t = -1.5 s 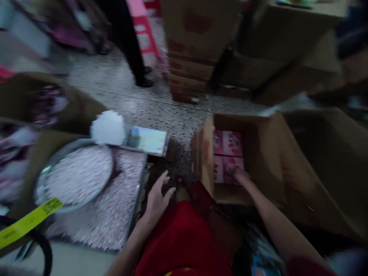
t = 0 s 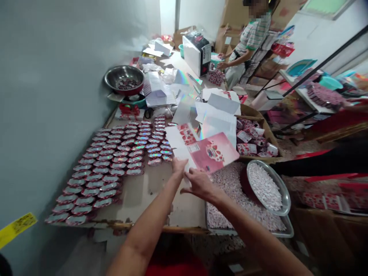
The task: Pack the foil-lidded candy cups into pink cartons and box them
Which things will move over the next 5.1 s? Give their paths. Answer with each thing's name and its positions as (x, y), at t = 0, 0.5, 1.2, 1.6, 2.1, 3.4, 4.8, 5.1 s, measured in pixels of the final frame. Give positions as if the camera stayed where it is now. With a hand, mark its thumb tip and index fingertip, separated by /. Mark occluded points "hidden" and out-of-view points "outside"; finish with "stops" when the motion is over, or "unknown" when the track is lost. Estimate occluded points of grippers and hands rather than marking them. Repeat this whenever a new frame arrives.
pink strawberry carton: (204, 150) (204, 174) (166, 222) (150, 225) (153, 220) (147, 221) outside outside
right hand: (186, 179)/(186, 174) (213, 131)/(211, 129) (200, 179)/(203, 175) (155, 205)/(156, 201) (172, 216)/(180, 200) (157, 191)/(153, 189) (165, 270)/(161, 247) outside

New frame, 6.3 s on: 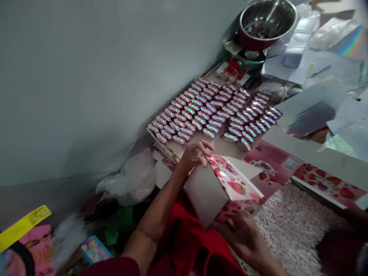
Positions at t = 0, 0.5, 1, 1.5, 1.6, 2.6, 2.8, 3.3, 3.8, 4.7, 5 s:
pink strawberry carton: (223, 188) (229, 159) (226, 155) stops
bunch of foil-lidded candy cups: hidden (165, 135) (165, 139) (170, 137) (197, 147) (224, 143) stops
bunch of foil-lidded candy cups: hidden (181, 138) (179, 137) (193, 151) (222, 159) (236, 156) stops
bunch of foil-lidded candy cups: hidden hidden hidden hidden hidden (159, 118) (156, 125) (159, 129) (195, 140) (217, 152) (216, 152)
bunch of foil-lidded candy cups: hidden hidden hidden hidden hidden (171, 127) (171, 127) (169, 128) (212, 154) (229, 162) (228, 163)
left hand: (212, 168)/(208, 157) (159, 140)/(168, 133) (163, 141)/(169, 138) (172, 142)/(175, 131) (195, 151)/(199, 136) (162, 129)/(169, 120) (151, 130)/(160, 124) (160, 133)/(163, 126) (193, 148)/(196, 128) (218, 156)/(222, 143) (214, 146)/(214, 141)
right hand: (215, 222)/(212, 218) (207, 175)/(204, 169) (178, 142)/(184, 134) (191, 154)/(201, 145) (217, 161)/(229, 154) (198, 153)/(199, 150) (169, 137)/(179, 128) (165, 131)/(171, 122) (205, 156)/(223, 150) (227, 164)/(243, 160) (240, 168)/(246, 162)

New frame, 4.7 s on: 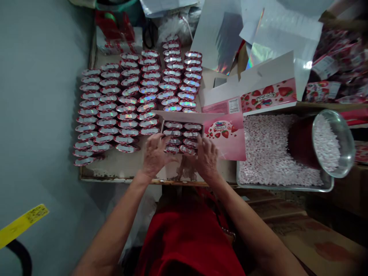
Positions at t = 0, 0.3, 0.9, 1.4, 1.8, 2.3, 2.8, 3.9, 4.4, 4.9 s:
pink strawberry carton: (182, 140) (182, 138) (178, 161) (178, 160) (178, 161) (178, 160) (178, 161) (177, 159) (179, 165) (179, 157)
bunch of foil-lidded candy cups: (172, 145) (172, 146) (168, 169) (167, 169) (170, 170) (170, 170) (170, 170) (170, 170) hidden hidden
bunch of foil-lidded candy cups: (189, 146) (189, 148) (187, 167) (189, 165) (188, 166) (188, 166) (188, 166) (188, 166) hidden hidden
left hand: (174, 151)/(168, 136) (163, 143)/(162, 136) (176, 176)/(176, 168) (187, 177)/(186, 176) (163, 175)/(155, 161) (173, 172)/(162, 159) (172, 170)/(162, 158) (158, 160)/(159, 153) (155, 160)/(163, 154) (171, 164)/(165, 149)
right hand: (188, 150)/(198, 135) (201, 144)/(203, 133) (190, 174)/(192, 169) (197, 170)/(199, 159) (203, 162)/(201, 148) (195, 162)/(199, 153) (195, 161)/(195, 158) (194, 153)/(200, 139) (195, 155)/(188, 147) (175, 172)/(168, 153)

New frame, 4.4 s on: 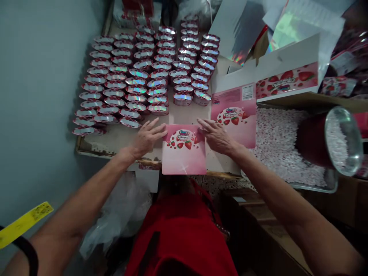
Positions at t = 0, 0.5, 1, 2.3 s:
pink strawberry carton: (184, 148) (185, 139) (180, 139) (181, 140)
left hand: (160, 139)/(170, 134) (177, 145)/(173, 128) (200, 162)/(196, 156) (175, 149)/(165, 140)
right hand: (203, 138)/(196, 130) (179, 155)/(175, 132) (181, 149)/(176, 126) (183, 151)/(176, 133)

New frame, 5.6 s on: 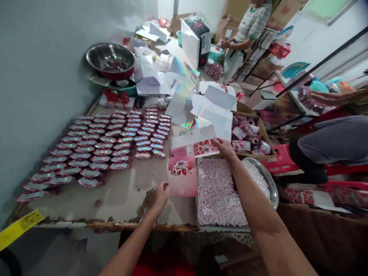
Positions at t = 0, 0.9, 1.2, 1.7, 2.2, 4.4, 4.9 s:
pink strawberry carton: (193, 159) (163, 261) (143, 270) (133, 236) (139, 215) outside outside
left hand: (171, 188)/(170, 185) (157, 234)/(157, 234) (152, 249)/(155, 248) (147, 262)/(140, 257) (148, 219)/(146, 219) outside outside
right hand: (212, 138)/(213, 142) (211, 240)/(201, 229) (167, 231)/(168, 229) (122, 210)/(126, 209) (153, 221)/(170, 202) unknown

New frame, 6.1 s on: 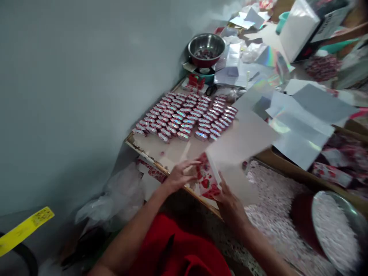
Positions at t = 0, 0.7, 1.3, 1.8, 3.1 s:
bunch of foil-lidded candy cups: (140, 130) (134, 123) (139, 129) (199, 136) (233, 146)
bunch of foil-lidded candy cups: (164, 136) (164, 136) (159, 132) (223, 165) (237, 165)
left hand: (202, 182)/(205, 169) (139, 136)/(144, 129) (146, 139)/(141, 132) (193, 161)/(190, 146) (225, 161)/(230, 157)
right hand: (219, 199)/(209, 194) (161, 147)/(169, 136) (157, 136)/(163, 126) (219, 169)/(224, 160) (233, 168)/(238, 163)

